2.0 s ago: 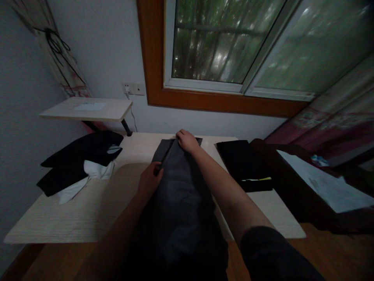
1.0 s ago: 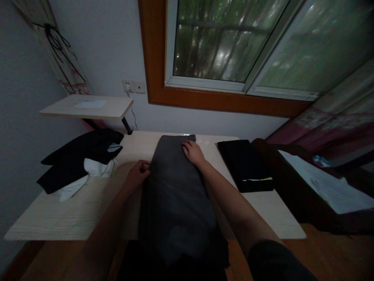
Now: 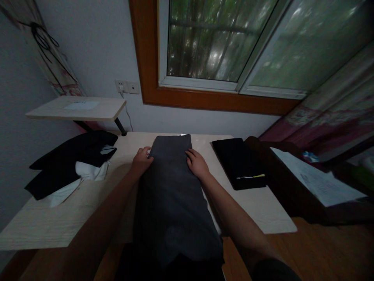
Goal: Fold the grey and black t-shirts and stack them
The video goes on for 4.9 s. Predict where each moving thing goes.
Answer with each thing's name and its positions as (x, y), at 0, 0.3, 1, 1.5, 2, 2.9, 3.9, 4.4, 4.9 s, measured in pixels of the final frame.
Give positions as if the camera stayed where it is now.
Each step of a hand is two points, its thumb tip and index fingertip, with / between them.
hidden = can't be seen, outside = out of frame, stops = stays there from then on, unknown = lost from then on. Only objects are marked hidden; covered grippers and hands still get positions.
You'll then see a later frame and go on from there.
grey t-shirt: (172, 195) (172, 195) (172, 193) (172, 193) (172, 185) stops
left hand: (151, 157)/(152, 148) (155, 154)/(153, 144) (153, 152)/(150, 143) (152, 166)/(150, 153) (152, 151)/(147, 143) (151, 155)/(146, 145) (150, 164)/(149, 157) (151, 164)/(152, 159) (151, 160)/(154, 155)
right hand: (188, 158)/(185, 151) (188, 159)/(186, 152) (192, 160)/(190, 154) (192, 167)/(188, 166) (191, 153)/(187, 152) (193, 161)/(189, 161) (193, 164)/(194, 154) (193, 167)/(191, 161) (194, 162)/(190, 156)

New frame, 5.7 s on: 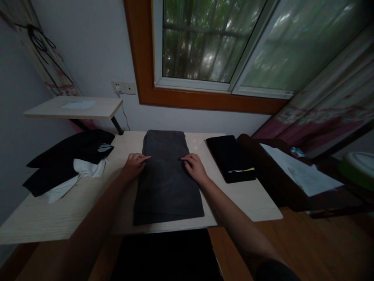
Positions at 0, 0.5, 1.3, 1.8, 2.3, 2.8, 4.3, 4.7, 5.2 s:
left hand: (145, 162)/(150, 157) (145, 162)/(149, 160) (147, 163)/(150, 162) (143, 162)/(145, 163) (142, 162)/(144, 155) (141, 166)/(143, 166) (144, 165)/(146, 159) (144, 165)/(146, 159) (148, 178)/(145, 163)
right hand: (185, 162)/(180, 160) (150, 193)/(138, 191) (142, 204)/(137, 210) (139, 218)/(130, 226) (145, 224)/(146, 212) (153, 217)/(152, 215) (191, 189)/(189, 178) (193, 197)/(190, 188) (193, 183)/(190, 176)

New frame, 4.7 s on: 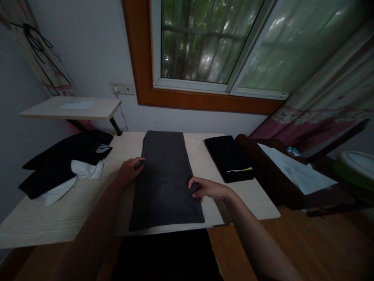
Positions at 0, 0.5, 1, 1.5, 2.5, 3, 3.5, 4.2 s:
left hand: (143, 166)/(144, 160) (147, 178)/(144, 164) (140, 200)/(147, 179) (139, 177)/(137, 162) (136, 199)/(137, 191) (142, 172)/(139, 162) (139, 191)/(135, 188) (139, 170)/(141, 161)
right hand: (193, 197)/(189, 188) (192, 184)/(189, 176) (197, 195)/(193, 192) (193, 174)/(191, 171) (194, 195)/(194, 193) (187, 172)/(185, 163) (194, 195)/(195, 193) (188, 171)/(186, 167)

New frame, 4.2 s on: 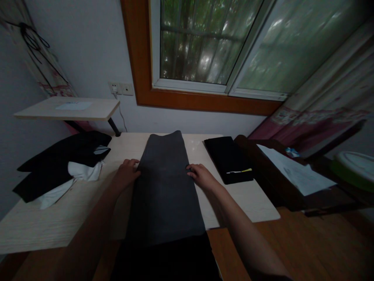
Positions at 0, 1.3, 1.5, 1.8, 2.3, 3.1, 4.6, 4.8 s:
left hand: (138, 171)/(140, 163) (155, 150)/(154, 141) (155, 150)/(155, 141) (156, 149)/(154, 141) (156, 150)/(154, 141) (145, 159)/(147, 151) (141, 159)/(143, 148) (138, 156)/(139, 146)
right hand: (188, 173)/(186, 169) (162, 155)/(160, 147) (160, 150)/(160, 143) (171, 142)/(173, 137) (182, 142)/(183, 138) (184, 158)/(182, 153) (183, 162)/(180, 157) (181, 160)/(178, 154)

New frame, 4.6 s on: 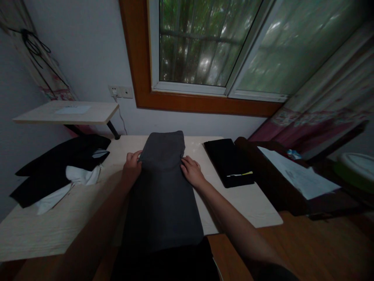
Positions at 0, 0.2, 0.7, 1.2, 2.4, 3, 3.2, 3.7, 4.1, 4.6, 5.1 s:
grey t-shirt: (162, 191) (162, 191) (161, 192) (161, 191) (163, 193) (164, 193) (163, 193) (164, 193) (164, 193) (164, 192) (167, 179)
left hand: (140, 162)/(142, 151) (137, 160)/(138, 150) (135, 160)/(134, 153) (138, 164)/(136, 156) (143, 156)/(139, 149) (140, 177)/(143, 168) (135, 178)/(143, 175) (137, 183)/(146, 181) (129, 188)/(144, 183) (133, 189)/(145, 184) (137, 177)/(143, 175)
right hand: (182, 166)/(180, 160) (180, 163)/(177, 157) (183, 163)/(180, 159) (181, 169)/(179, 165) (183, 160)/(182, 156) (188, 178)/(183, 176) (192, 180)/(186, 179) (190, 189)/(183, 183) (194, 184)/(188, 186) (190, 194)/(184, 194) (195, 169)/(190, 171)

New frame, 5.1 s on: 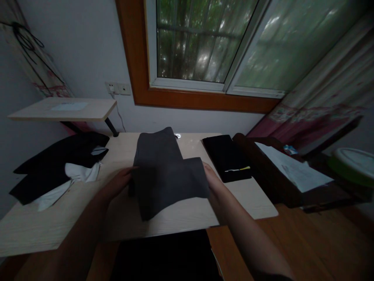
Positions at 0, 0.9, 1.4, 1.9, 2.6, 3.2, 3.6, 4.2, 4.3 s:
grey t-shirt: (167, 175) (163, 174) (163, 173) (164, 182) (162, 176) (162, 176) (160, 190) stops
left hand: (137, 173)/(143, 171) (135, 175)/(135, 169) (136, 172)/(133, 163) (132, 183)/(138, 168) (135, 173)/(142, 169) (140, 167)/(138, 156) (133, 180)/(139, 164) (138, 161)/(135, 162) (140, 161)/(136, 157)
right hand: (193, 164)/(189, 166) (184, 177)/(181, 172) (185, 170)/(185, 161) (187, 184)/(185, 168) (188, 169)/(186, 167) (180, 164)/(184, 157) (181, 177)/(180, 167) (181, 159)/(183, 159) (180, 158)/(182, 158)

